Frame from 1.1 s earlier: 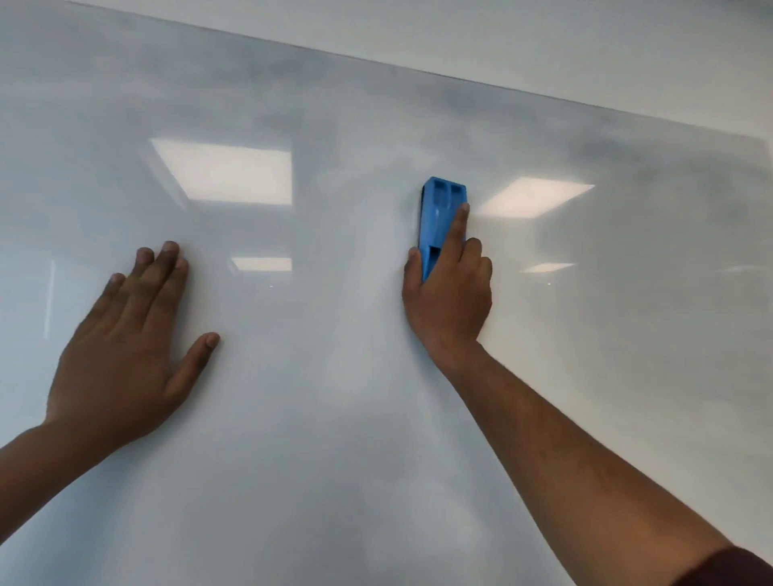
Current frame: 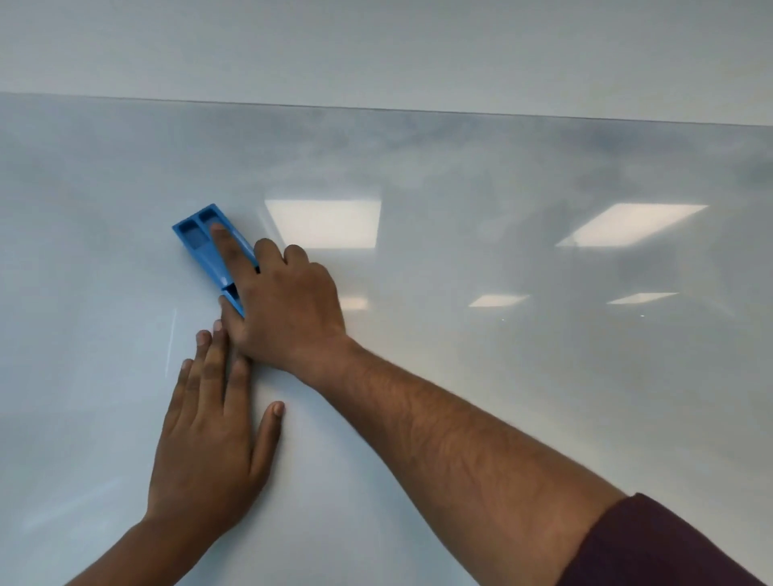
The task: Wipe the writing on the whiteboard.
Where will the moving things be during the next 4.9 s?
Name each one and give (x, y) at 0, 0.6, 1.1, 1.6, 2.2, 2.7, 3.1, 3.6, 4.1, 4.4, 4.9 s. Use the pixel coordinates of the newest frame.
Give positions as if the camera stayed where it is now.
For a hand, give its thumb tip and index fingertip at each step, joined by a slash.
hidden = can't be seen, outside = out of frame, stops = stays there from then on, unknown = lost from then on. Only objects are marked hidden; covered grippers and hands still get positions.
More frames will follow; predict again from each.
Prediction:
blue whiteboard eraser: (221, 260) (610, 250) (767, 229) outside outside outside (588, 381) (717, 529) outside outside outside
left hand: (271, 401)/(236, 343) (555, 387)/(530, 325) (627, 400)/(596, 341) (759, 403)/(715, 345) (766, 399)/(722, 341) (627, 455)/(580, 383) (482, 493)/(433, 412) outside/(318, 499) outside/(326, 577) outside/(475, 565) outside/(568, 560)
right hand: (226, 295)/(232, 219) (602, 273)/(629, 213) (726, 249)/outside outside outside outside (552, 427)/(588, 358) (686, 548)/(756, 501) outside outside outside

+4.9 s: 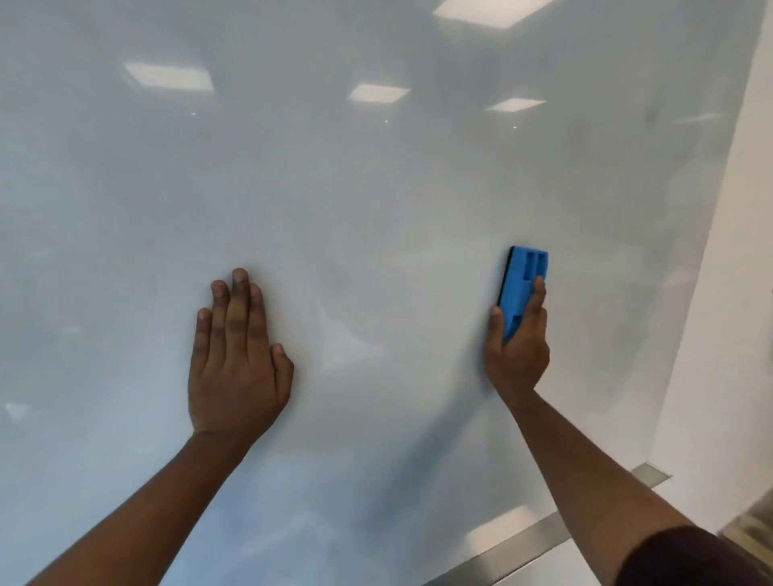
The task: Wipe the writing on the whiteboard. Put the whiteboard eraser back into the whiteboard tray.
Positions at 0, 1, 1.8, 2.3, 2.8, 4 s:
blue whiteboard eraser: (522, 294) (511, 421) outside outside outside outside
left hand: (267, 336)/(240, 280) (213, 485)/(186, 431) outside/(2, 546) outside outside outside
right hand: (509, 309)/(554, 284) (484, 437)/(525, 432) outside outside outside outside

